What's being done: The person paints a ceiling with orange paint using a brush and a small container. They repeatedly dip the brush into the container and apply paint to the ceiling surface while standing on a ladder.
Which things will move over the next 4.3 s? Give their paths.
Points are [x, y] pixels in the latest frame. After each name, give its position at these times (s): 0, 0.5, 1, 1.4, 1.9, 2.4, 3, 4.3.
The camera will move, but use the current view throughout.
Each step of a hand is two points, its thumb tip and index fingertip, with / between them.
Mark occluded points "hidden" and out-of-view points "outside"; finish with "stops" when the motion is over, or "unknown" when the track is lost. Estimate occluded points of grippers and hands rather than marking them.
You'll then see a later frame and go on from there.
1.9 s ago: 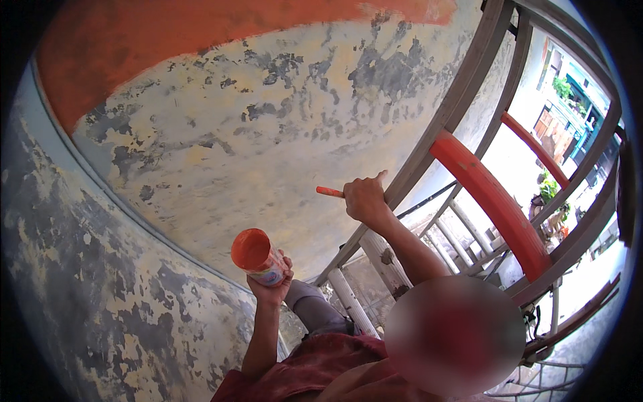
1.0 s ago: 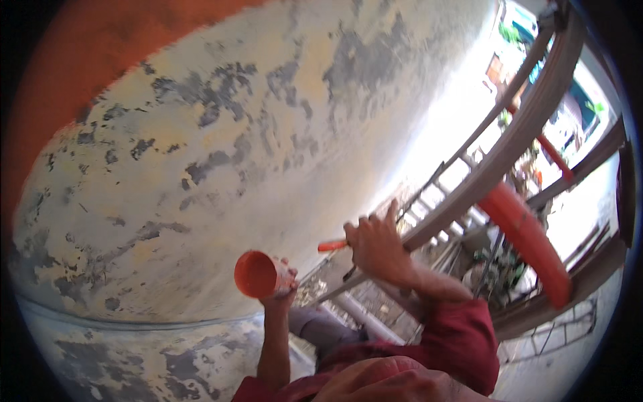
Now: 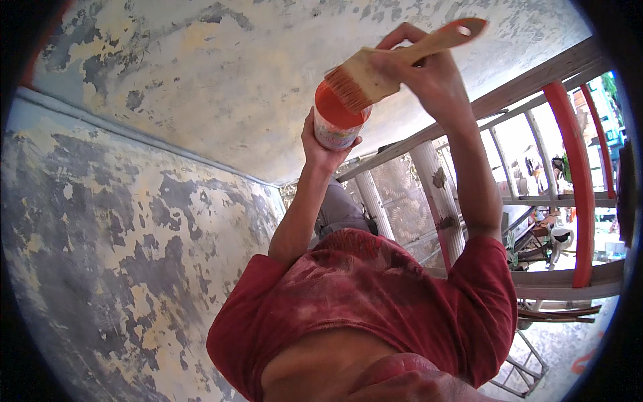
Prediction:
small container of orange paint: [339, 118] [343, 113] [347, 105] [345, 101] [346, 97] [357, 102] [354, 86] [365, 86]
wooden-handled paintbrush: [400, 60] [363, 64] [387, 55] [386, 64] [378, 94] [406, 61] [443, 23] [525, 56]
left hand: [311, 109]/[338, 99] [313, 103]/[342, 92] [316, 98]/[345, 89] [315, 93]/[345, 84] [316, 92]/[346, 84] [321, 91]/[353, 85] [330, 85]/[365, 82] [344, 84]/[376, 85]
right hand: [376, 57]/[384, 54] [347, 82]/[363, 75] [363, 54]/[376, 55] [356, 76]/[361, 65] [360, 92]/[346, 70] [386, 55]/[393, 57] [459, 11]/[450, 12] [534, 63]/[531, 57]

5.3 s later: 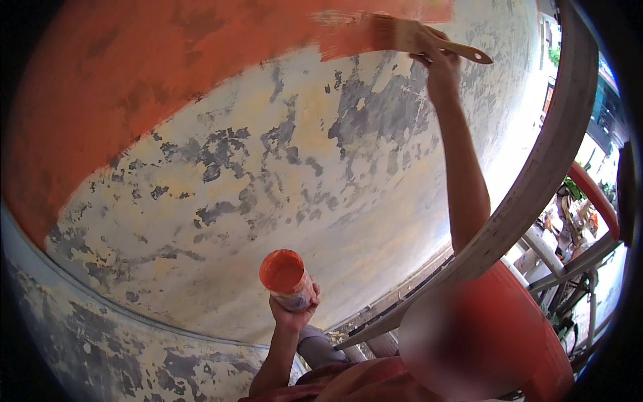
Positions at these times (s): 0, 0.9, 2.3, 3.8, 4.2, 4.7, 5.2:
small container of orange paint: [287, 279] [293, 284] [275, 299] [258, 319] [260, 312] [264, 299] [259, 306]
wooden-handled paintbrush: [427, 40] [407, 41] [383, 56] [474, 27] [222, 72] [495, 32] [222, 94]
left hand: [274, 283]/[297, 272] [280, 286]/[302, 275] [264, 304]/[287, 290] [252, 323]/[270, 308] [253, 315]/[273, 302] [255, 303]/[277, 291] [253, 310]/[273, 297]
right hand: [424, 36]/[422, 28] [408, 39]/[405, 28] [378, 53]/[374, 43] [455, 14]/[459, 15] [216, 82]/[206, 59] [481, 23]/[487, 23] [211, 107]/[197, 76]

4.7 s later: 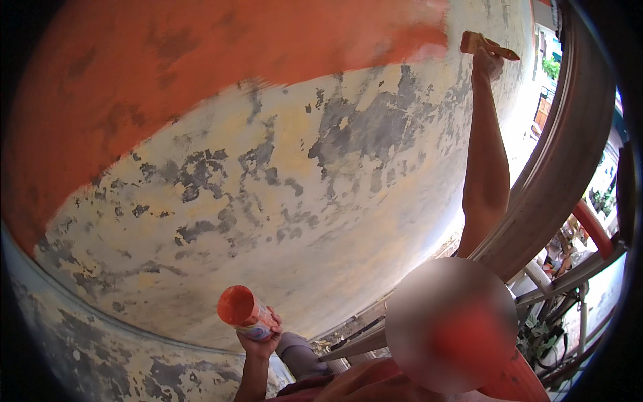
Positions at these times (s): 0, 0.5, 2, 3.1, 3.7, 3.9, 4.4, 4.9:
small container of orange paint: [246, 313] [241, 318] [227, 347] [216, 332] [214, 349] [214, 354] [197, 358] [193, 365]
wooden-handled paintbrush: [487, 46] [198, 117] [458, 73] [514, 204] [441, 337] outside [166, 48] [402, 3]
left hand: [237, 316]/[259, 305] [235, 322]/[255, 311] [223, 353]/[236, 337] [209, 335]/[229, 325] [207, 352]/[225, 342] [206, 359]/[224, 347] [192, 362]/[207, 349] [189, 370]/[197, 356]
right hand: [473, 38]/[479, 37] [188, 129]/[173, 99] [437, 69]/[445, 61] [486, 205]/[494, 203] [434, 338]/[447, 335] outside/[381, 393] [153, 40]/[169, 29] outside/[394, 7]

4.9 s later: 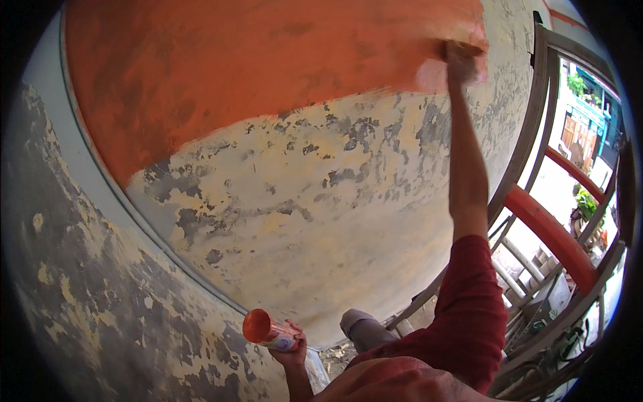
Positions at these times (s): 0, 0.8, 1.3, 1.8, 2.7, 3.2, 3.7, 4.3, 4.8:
small container of orange paint: [269, 331] [259, 344] [257, 343] [256, 349] [263, 339] [251, 332] [264, 334] [259, 343] [262, 341]
wooden-handled paintbrush: [460, 50] [467, 86] [208, 154] [441, 91] [428, 102] [171, 159] [406, 93] [203, 144] [259, 133]
left hand: [264, 336]/[275, 321] [252, 350]/[267, 334] [253, 351]/[264, 335] [250, 354]/[265, 338] [255, 345]/[269, 329] [242, 340]/[255, 324] [253, 342]/[266, 326] [246, 350]/[261, 334] [250, 349]/[265, 333]
right hand: [449, 46]/[455, 52] [452, 75]/[453, 76] [210, 165]/[203, 146] [427, 86]/[432, 85] [419, 100]/[421, 89] [163, 170]/[162, 160] [392, 96]/[389, 88] [200, 153]/[197, 135] [250, 139]/[247, 122]

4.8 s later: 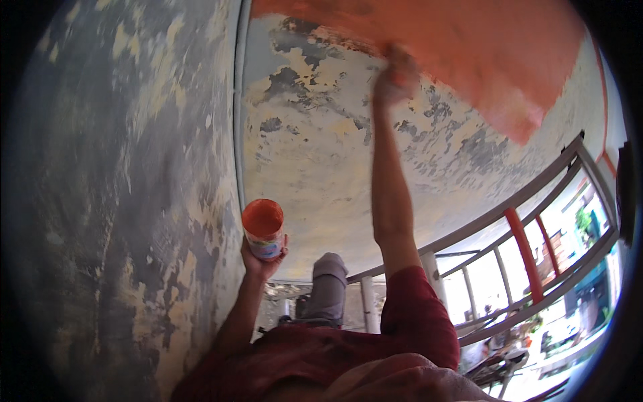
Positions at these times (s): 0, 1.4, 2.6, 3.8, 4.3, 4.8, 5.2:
small container of orange paint: [263, 228] [307, 215] [319, 244] [328, 250] stops
wooden-handled paintbrush: [400, 63] [410, 205] [355, 224] [376, 237] [377, 238] [377, 232] [376, 232]
left hand: [246, 232]/[270, 223] [292, 212]/[315, 211] [303, 228]/[328, 227] [309, 230]/[333, 230] stops
right hand: [390, 62]/[398, 51] [424, 205]/[417, 196] [344, 229]/[348, 232] [379, 229]/[376, 230] [367, 236]/[370, 233] [369, 226]/[372, 225] [369, 227]/[370, 226]

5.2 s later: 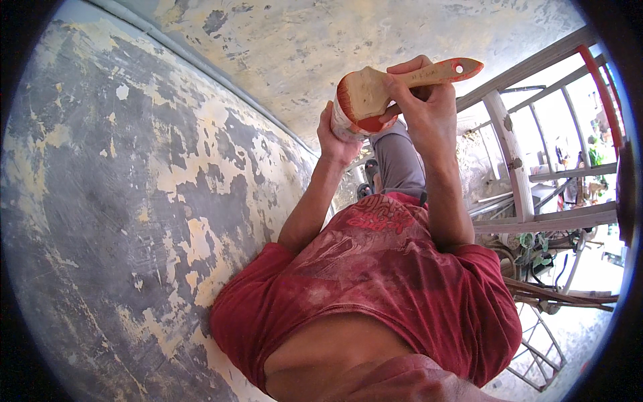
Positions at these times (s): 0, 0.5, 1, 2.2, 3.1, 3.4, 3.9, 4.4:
small container of orange paint: [357, 113] [362, 110] [372, 106] [341, 98] [264, 90] [257, 97] [258, 102] [259, 103]
wooden-handled paintbrush: [402, 82] [396, 113] [411, 105] [387, 61] outside outside outside outside
left hand: [324, 103]/[356, 91] [328, 104]/[359, 93] [337, 103]/[369, 93] [309, 94]/[337, 82] [247, 102]/[264, 79] [241, 109]/[257, 85] [242, 113]/[256, 90] [243, 115]/[258, 93]
right hand: [388, 78]/[390, 75] [390, 121]/[381, 96] [398, 109]/[392, 87] [397, 50]/[393, 51] outside unknown

